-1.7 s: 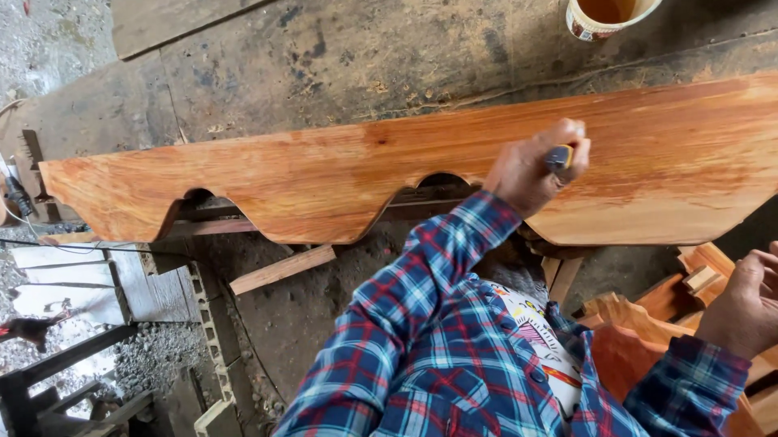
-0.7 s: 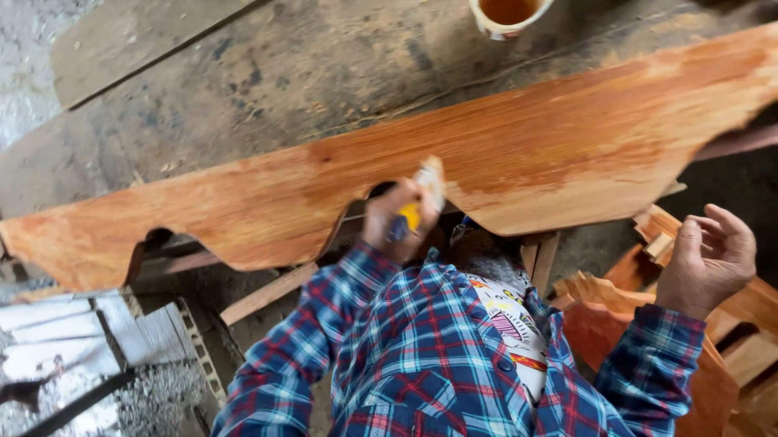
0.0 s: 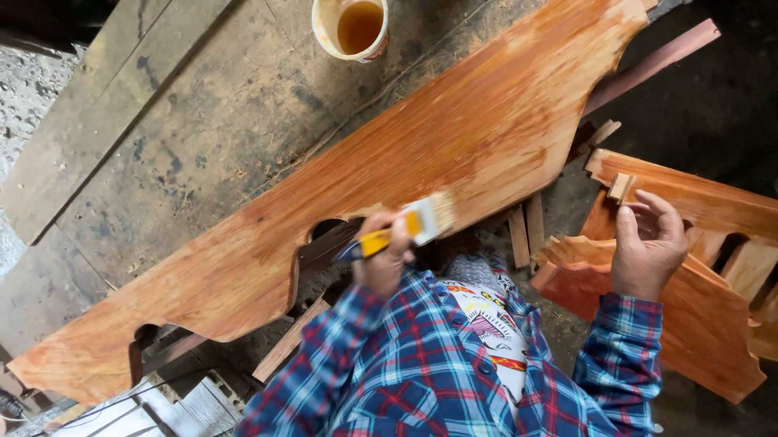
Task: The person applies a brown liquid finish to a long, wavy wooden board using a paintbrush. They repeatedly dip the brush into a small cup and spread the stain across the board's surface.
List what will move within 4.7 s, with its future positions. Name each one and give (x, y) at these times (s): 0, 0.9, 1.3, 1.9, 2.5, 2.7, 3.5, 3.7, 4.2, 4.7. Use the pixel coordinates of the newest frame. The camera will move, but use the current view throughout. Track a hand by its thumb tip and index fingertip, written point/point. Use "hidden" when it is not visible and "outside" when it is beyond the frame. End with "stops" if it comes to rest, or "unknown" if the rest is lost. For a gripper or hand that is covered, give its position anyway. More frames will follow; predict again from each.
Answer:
paintbrush with yellow and black handle: (399, 229) (522, 164) (355, 239) (284, 272) (203, 273) (252, 263) (300, 336) (309, 349) (296, 386) (310, 383)
small white cup of brown finish: (351, 25) (351, 25) (351, 25) (349, 12) (332, 126) (344, 196) (355, 312) (355, 322) (365, 335) (370, 348)
left hand: (404, 221)/(406, 225) (541, 158)/(535, 162) (359, 226)/(364, 229) (278, 270)/(289, 269) (193, 266)/(209, 259) (251, 248)/(262, 250) (322, 332)/(313, 329) (328, 343)/(319, 342) (323, 380)/(318, 381) (322, 374)/(329, 371)
right hand: (629, 206)/(638, 194) (633, 197)/(645, 183) (515, 110)/(546, 61) (356, 64)/outside (344, 165)/(330, 79) (356, 235)/(339, 158) (359, 325)/(353, 286) (353, 331)/(352, 297) (364, 348)/(370, 312) (361, 351)/(377, 329)

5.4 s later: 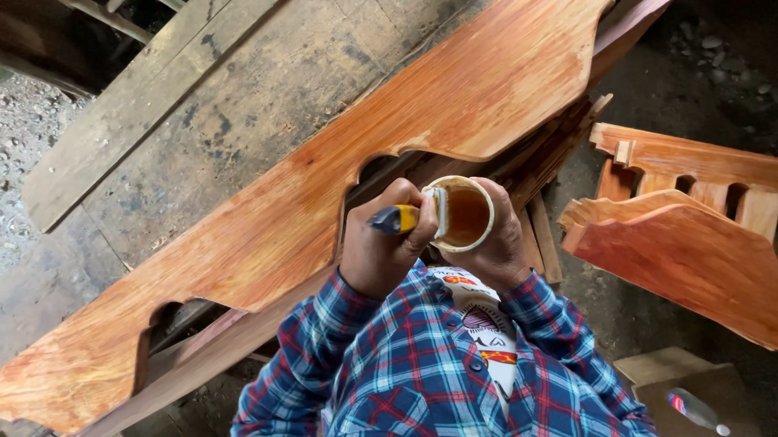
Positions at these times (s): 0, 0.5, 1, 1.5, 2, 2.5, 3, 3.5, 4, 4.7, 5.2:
paintbrush with yellow and black handle: (408, 218) (458, 212) (458, 216) (423, 205) (443, 197) (527, 203) (538, 217) (540, 179) (547, 51) (511, 118) (557, 41)
small white cup of brown finish: (459, 214) (454, 236) (455, 234) (459, 209) (511, 199) (537, 208) (575, 200) (616, 184) (692, 200) (704, 183) (706, 192)
left hand: (435, 202)/(427, 212) (453, 228)/(437, 207) (454, 214)/(443, 210) (444, 194)/(442, 199) (463, 182)/(455, 187) (536, 188)/(530, 201) (563, 203)/(562, 195) (535, 169)/(538, 166) (555, 33)/(545, 35) (519, 105)/(508, 98) (561, 36)/(549, 28)
right hand: (438, 237)/(473, 181) (435, 245)/(453, 196) (423, 245)/(455, 193) (440, 232)/(479, 180) (487, 214)/(536, 167) (516, 227)/(558, 175) (541, 228)/(587, 166) (576, 205)/(635, 148) (645, 210)/(732, 178) (657, 195)/(748, 161) (658, 205)/(746, 173)

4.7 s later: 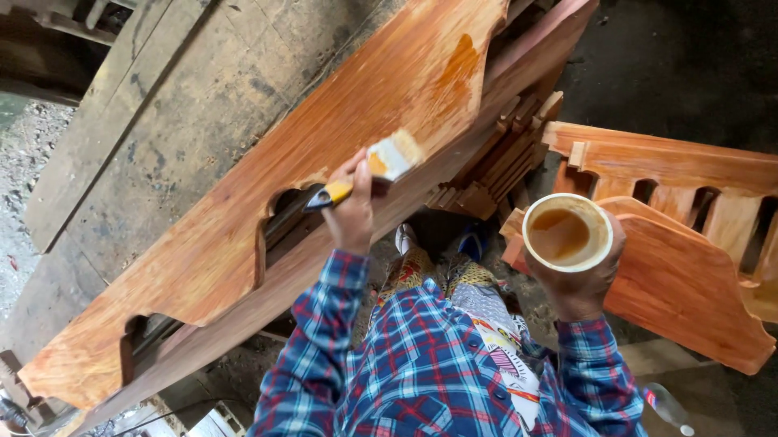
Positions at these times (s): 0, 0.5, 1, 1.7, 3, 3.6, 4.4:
paintbrush with yellow and black handle: (365, 174) (418, 85) (394, 156) (365, 197) (284, 215) (423, 24) (412, 98)
small white cup of brown finish: (568, 233) (577, 239) (578, 219) (567, 212) (524, 205) (578, 234) (598, 219)
left hand: (366, 164)/(367, 151) (414, 83)/(413, 69) (394, 152)/(401, 135) (370, 189)/(373, 173) (289, 206)/(288, 199) (423, 10)/(427, 14) (410, 93)/(413, 80)
right hand: (528, 241)/(606, 215) (535, 248)/(613, 223) (535, 232)/(616, 202) (523, 228)/(601, 190) (493, 223)/(549, 183) (534, 246)/(612, 219) (552, 227)/(636, 202)

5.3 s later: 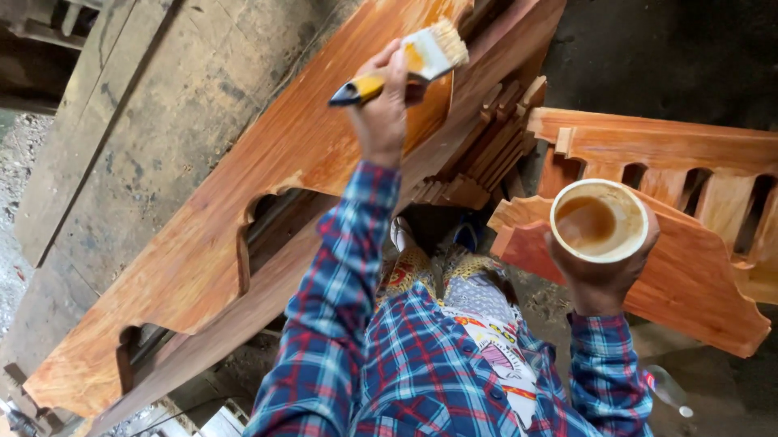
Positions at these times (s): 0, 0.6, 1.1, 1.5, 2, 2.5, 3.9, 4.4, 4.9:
paintbrush with yellow and black handle: (399, 68) (388, 60) (315, 173) (300, 210) (345, 100) (278, 221) (250, 220) (199, 228) (225, 206)
small white cup of brown finish: (599, 221) (578, 213) (551, 199) (516, 214) (505, 224) (497, 211) (443, 218) (398, 234) (397, 245)
left hand: (395, 60)/(397, 46) (383, 50)/(380, 40) (312, 167)/(313, 155) (300, 202)/(300, 193) (341, 96)/(343, 80) (281, 211)/(282, 202) (252, 213)/(253, 203) (207, 220)/(209, 211) (227, 199)/(231, 197)
right hand: (549, 231)/(638, 201) (536, 226)/(616, 191) (511, 219)/(582, 177) (481, 235)/(540, 190) (471, 244)/(532, 202) (464, 227)/(520, 186) (414, 238)/(465, 199) (373, 247)/(416, 215) (373, 261)/(417, 229)

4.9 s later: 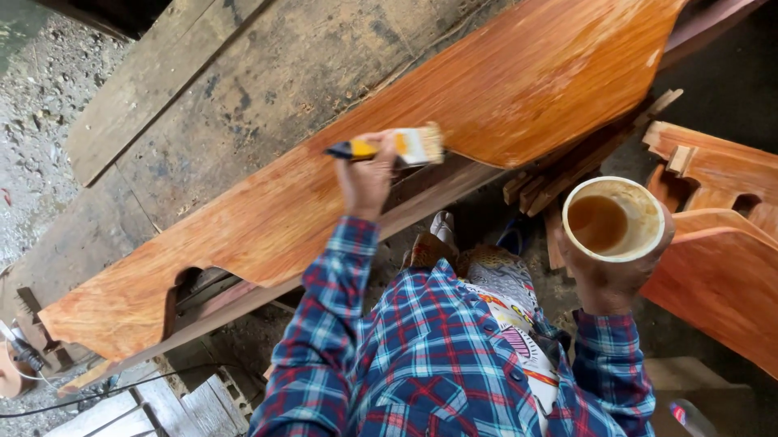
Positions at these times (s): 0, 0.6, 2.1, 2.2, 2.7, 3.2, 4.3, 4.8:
paintbrush with yellow and black handle: (385, 147) (459, 128) (547, 73) (566, 99) (733, 34) (709, 90) outside (704, 177)
small white cup of brown finish: (613, 220) (641, 222) outside (768, 230) outside outside outside outside
left hand: (393, 139)/(391, 139) (466, 124)/(463, 115) (566, 54)/(553, 56) (583, 79)/(568, 80) (755, 27)/(761, 20) (721, 91)/(716, 84) outside/(776, 20) (713, 159)/(697, 162)
right hand: (563, 234)/(657, 204) (588, 231)/(692, 204) (720, 231)/outside (711, 226)/outside (743, 241)/outside (767, 251)/outside outside outside

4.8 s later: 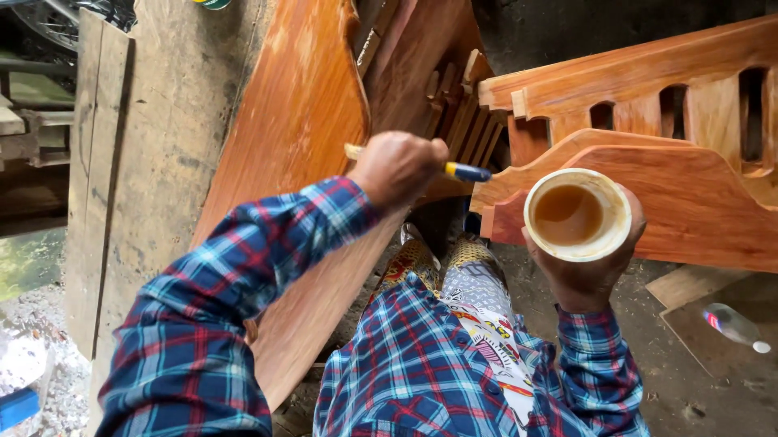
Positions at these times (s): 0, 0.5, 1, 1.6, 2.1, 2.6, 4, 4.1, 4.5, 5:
paintbrush with yellow and black handle: (438, 166) (398, 77) (426, 71) (376, 201) (360, 210) (341, 254) (214, 371) (187, 402) (207, 400) (177, 307)
small white cup of brown finish: (577, 215) (553, 214) (550, 210) (553, 205) (547, 236) (474, 294) (343, 355) (329, 351) (269, 354) (231, 276)
left hand: (435, 148)/(422, 158) (400, 65)/(401, 81) (405, 58)/(414, 60) (381, 197)/(386, 209) (373, 214)/(371, 224) (352, 264)/(354, 262) (221, 370)/(221, 363) (190, 398)/(193, 390) (216, 399)/(218, 386) (184, 310)/(163, 279)
right hand: (528, 226)/(620, 191) (509, 230)/(591, 190) (505, 224)/(585, 184) (508, 225)/(589, 180) (505, 250)/(584, 220) (443, 301)/(500, 285) (331, 362)/(356, 345) (317, 362)/(342, 334) (272, 363)/(261, 338) (242, 301)/(212, 250)

